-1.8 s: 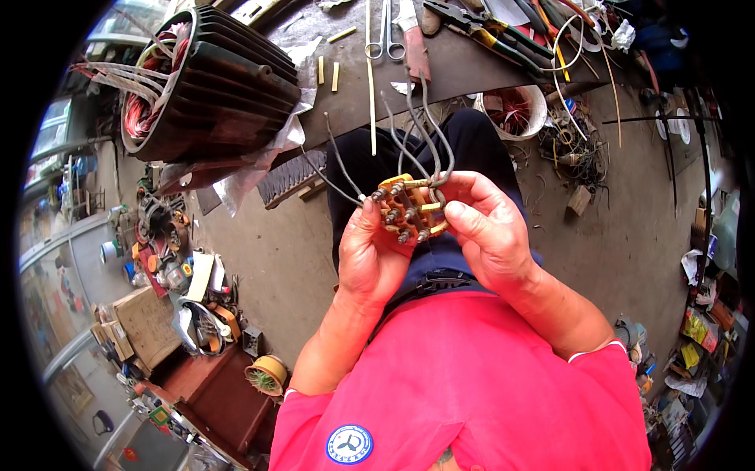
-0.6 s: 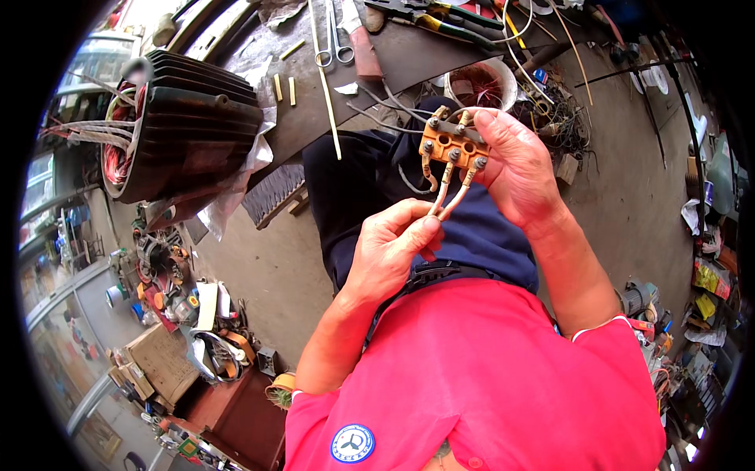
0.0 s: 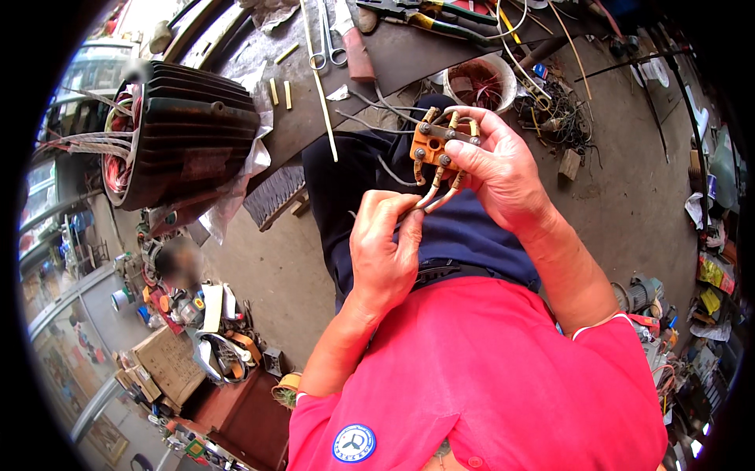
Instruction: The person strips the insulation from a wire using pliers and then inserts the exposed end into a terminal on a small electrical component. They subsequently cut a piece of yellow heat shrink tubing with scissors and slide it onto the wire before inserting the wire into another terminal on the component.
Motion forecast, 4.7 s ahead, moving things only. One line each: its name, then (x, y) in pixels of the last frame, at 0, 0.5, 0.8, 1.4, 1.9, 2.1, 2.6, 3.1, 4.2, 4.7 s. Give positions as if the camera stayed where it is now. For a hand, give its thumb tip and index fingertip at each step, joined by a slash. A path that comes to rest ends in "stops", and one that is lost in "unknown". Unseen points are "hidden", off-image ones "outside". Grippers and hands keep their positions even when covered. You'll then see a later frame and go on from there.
orange terminal block with wires: (444, 146) (441, 145) (425, 150) (425, 67) (393, 36) (387, 52) (353, 108) (352, 109) (318, 227) (310, 228)
left hand: (419, 212)/(416, 200) (416, 207)/(409, 207) (416, 196)/(412, 195) (494, 206)/(512, 214) (529, 198)/(550, 205) (510, 176)/(541, 184) (548, 233)/(556, 240) (540, 226)/(548, 231) (536, 231)/(546, 236) (524, 231)/(536, 237)
right hand: (451, 138)/(446, 114) (447, 144)/(449, 118) (433, 148)/(435, 122) (465, 61)/(449, 48) (432, 31)/(426, 12) (430, 39)/(420, 22) (382, 102)/(371, 55) (387, 89)/(370, 78) (327, 223)/(307, 172) (328, 243)/(299, 179)

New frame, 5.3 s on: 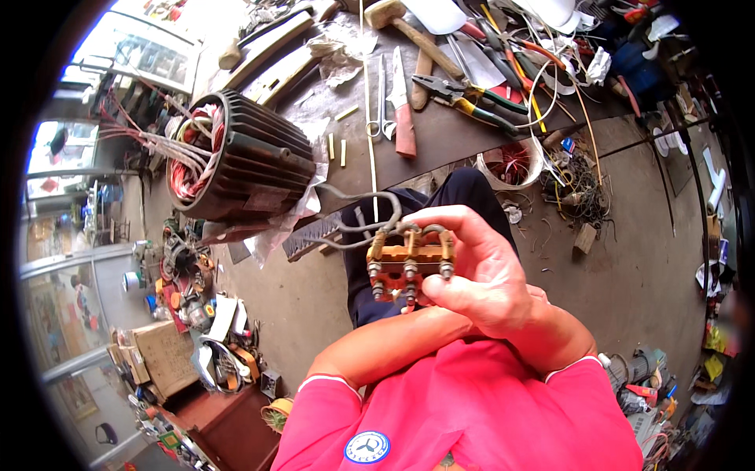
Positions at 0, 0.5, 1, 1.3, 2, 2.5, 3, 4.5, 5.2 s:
orange terminal block with wires: (409, 265) (418, 274) (426, 283) (492, 196) (351, 97) (386, 126) stops
long yellow heat shrink tube: (518, 71) (518, 71) (518, 71) (518, 71) (518, 71) (517, 80) (540, 119) (335, 180) (349, 165)
left hand: (526, 299)/(538, 306) (538, 296)/(551, 303) (549, 300)/(563, 308) (546, 269)/(560, 274) (427, 230)/(443, 237) (457, 211)/(462, 211) (530, 151)/(529, 120) (361, 238)/(365, 229) (367, 229)/(375, 226)
right hand: (422, 285)/(403, 217) (431, 290)/(411, 229) (445, 303)/(430, 224) (534, 217)/(505, 137) (358, 102)/(358, 77) (545, 124)/(549, 125) (569, 174)/(571, 180) (487, 117)/(486, 102) (462, 99)/(459, 87)

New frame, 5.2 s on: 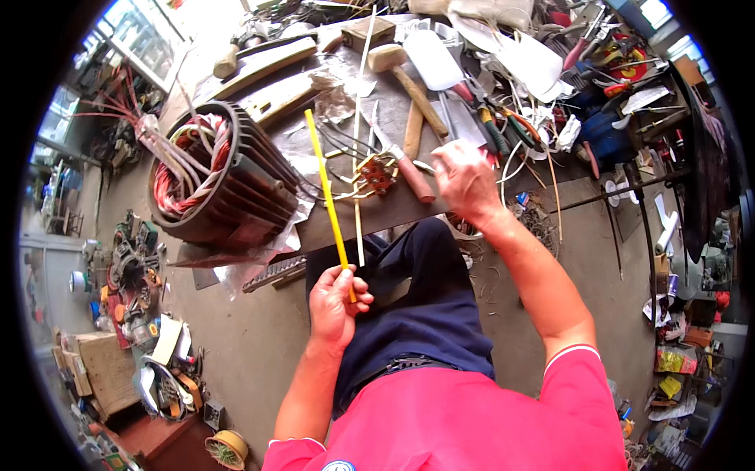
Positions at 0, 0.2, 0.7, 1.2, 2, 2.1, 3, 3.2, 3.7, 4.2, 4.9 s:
orange terminal block with wires: (377, 175) (377, 175) (377, 175) (418, 86) (442, 96) stops
long yellow heat shrink tube: (332, 205) (328, 197) (322, 200) (325, 204) (328, 200) (336, 189) (337, 209) (339, 210) (337, 191) (342, 212) (342, 217)
steel scissors: (372, 132) (372, 132) (372, 132) (372, 132) (385, 190) (394, 197) (365, 291) (354, 289) (372, 298) (376, 280) (365, 286)
knife with red handle: (403, 162) (398, 152) hidden hidden (477, 125) stops
left hand: (343, 270)/(350, 268) (344, 268)/(351, 265) (337, 267)/(347, 264) (339, 273)/(349, 270) (336, 259)/(346, 255) (339, 249)/(351, 246) (321, 268)/(333, 269) (321, 269)/(332, 273) (317, 272)/(328, 268) (325, 265)/(331, 268) (331, 270)/(336, 273)
right hand: (447, 157)/(447, 145) (415, 176)/(415, 157) (444, 144)/(451, 115) (403, 100)/(417, 76) (410, 229)/(414, 223) (419, 227)/(425, 222) (407, 324)/(412, 301) (401, 316)/(408, 294) (428, 318)/(424, 310) (421, 303)/(422, 290) (414, 307)/(416, 292)

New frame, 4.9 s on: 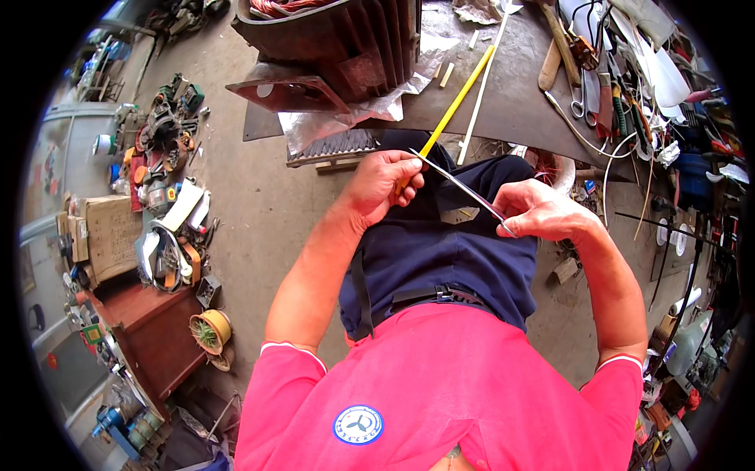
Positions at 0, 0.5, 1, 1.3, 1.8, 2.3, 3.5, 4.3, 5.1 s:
orange terminal block with wires: (584, 52) (584, 52) (584, 52) (584, 52) (584, 52) (584, 52) (578, 57) (577, 83) hidden
long yellow heat shrink tube: (452, 110) (460, 94) (466, 111) (469, 99) (461, 66) (445, 66) (451, 68) stops
steel scissors: (465, 188) (482, 200) (492, 182) (486, 185) (487, 140) (481, 138) (490, 74) stops
short yellow tubing sleeve: (405, 175) (407, 172) hidden hidden hidden hidden (415, 187) (464, 186) (446, 165)
bunch of short yellow tubing pieces: hidden (413, 171) (414, 178) hidden hidden hidden (415, 201) hidden (411, 178)
left hand: (417, 161)/(421, 166) (412, 143)/(422, 150) (432, 150)/(437, 154) (436, 149)/(439, 158) (431, 103)/(435, 112) (435, 108)/(438, 115) (417, 174)/(434, 185) (470, 192)/(483, 193) (456, 185)/(466, 156)
right hand: (499, 235)/(500, 220) (519, 248)/(514, 234) (524, 229)/(518, 219) (520, 236)/(517, 221) (517, 189)/(516, 184) (512, 191)/(506, 186) (600, 40)/(607, 39) (628, 28)/(629, 39) (571, 190)/(572, 169)

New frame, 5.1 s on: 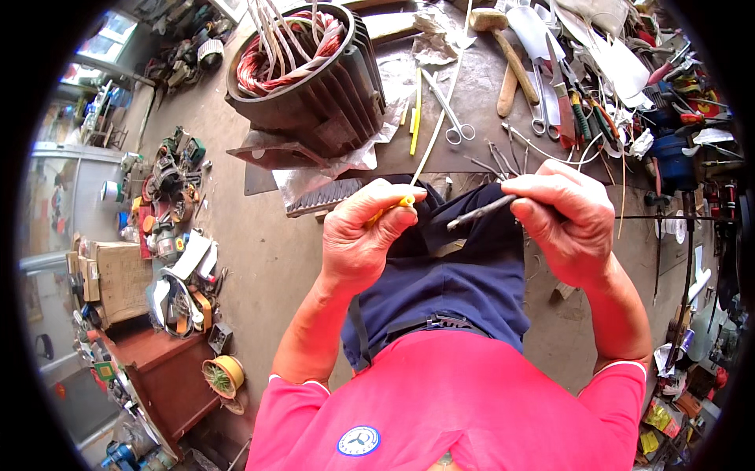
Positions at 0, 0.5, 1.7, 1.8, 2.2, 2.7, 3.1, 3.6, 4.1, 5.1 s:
orange terminal block with wires: hidden hidden hidden hidden hidden hidden (476, 215) (501, 195) (510, 205) (462, 247)
short yellow tubing sleeve: (403, 203) (419, 216) (440, 218) (447, 217) (451, 226) (461, 206) (540, 142) (527, 155) (544, 178) (520, 222)
bunch of short yellow tubing pieces: (376, 217) hidden hidden hidden (400, 227) hidden hidden hidden hidden hidden
left hand: (414, 217)/(420, 192) (429, 231)/(431, 200) (443, 229)/(445, 198) (437, 230)/(437, 203) (451, 237)/(445, 214) (449, 200)/(454, 186) (598, 106)/(579, 89) (613, 11)/(648, 19) (457, 202)/(449, 165) (468, 282)/(462, 206)
right hand: (513, 203)/(509, 184) (505, 208)/(507, 194) (481, 225)/(491, 221) (483, 225)/(492, 219) (478, 235)/(475, 205) (471, 222)/(466, 220) (543, 151)/(518, 124) (513, 163)/(501, 147) (575, 160)/(559, 162) (508, 232)/(510, 206)

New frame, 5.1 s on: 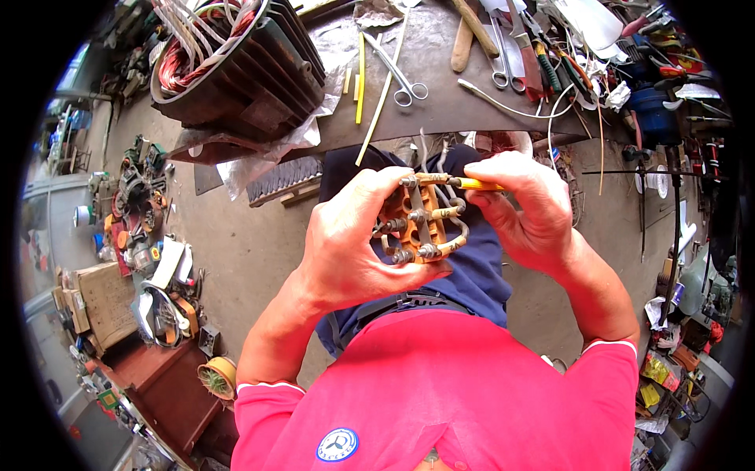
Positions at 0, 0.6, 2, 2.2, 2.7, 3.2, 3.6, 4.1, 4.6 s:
orange terminal block with wires: (419, 220) (428, 229) (430, 254) (424, 266) (424, 278) (430, 258) (425, 263) (430, 253) (444, 257)
short yellow tubing sleeve: (481, 185) (477, 200) (469, 224) (469, 232) (469, 242) (460, 226) (462, 225) (490, 218) (473, 223)
left hand: (430, 259)/(411, 173) (435, 245)/(417, 172) (423, 263)/(423, 202) (431, 300)/(436, 218) (435, 328)/(437, 233) (424, 270)/(417, 202) (433, 284)/(422, 209) (433, 281)/(428, 202) (434, 267)/(432, 200)
right hand: (469, 198)/(467, 167) (474, 213)/(469, 198) (473, 230)/(468, 236) (487, 241)/(490, 228) (488, 242)/(484, 226) (463, 233)/(462, 234) (473, 236)/(475, 220) (475, 229)/(479, 210) (474, 230)/(477, 234)

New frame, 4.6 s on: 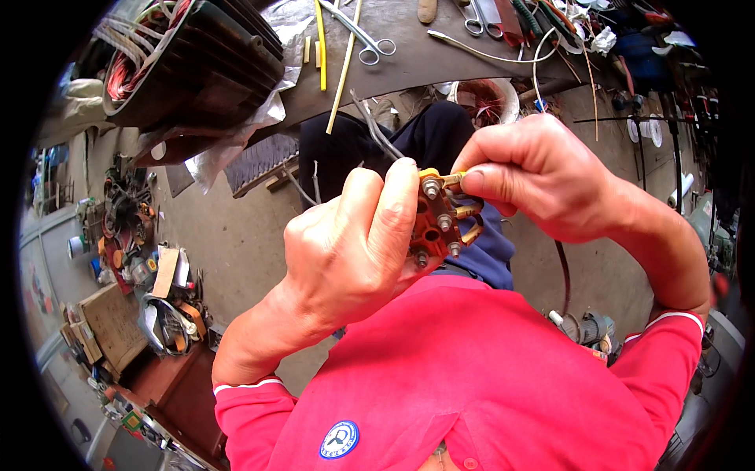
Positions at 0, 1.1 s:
orange terminal block with wires: (433, 220) (408, 208)
short yellow tubing sleeve: (461, 178) (454, 160)
right hand: (463, 185)/(468, 190) (473, 154)/(455, 156)

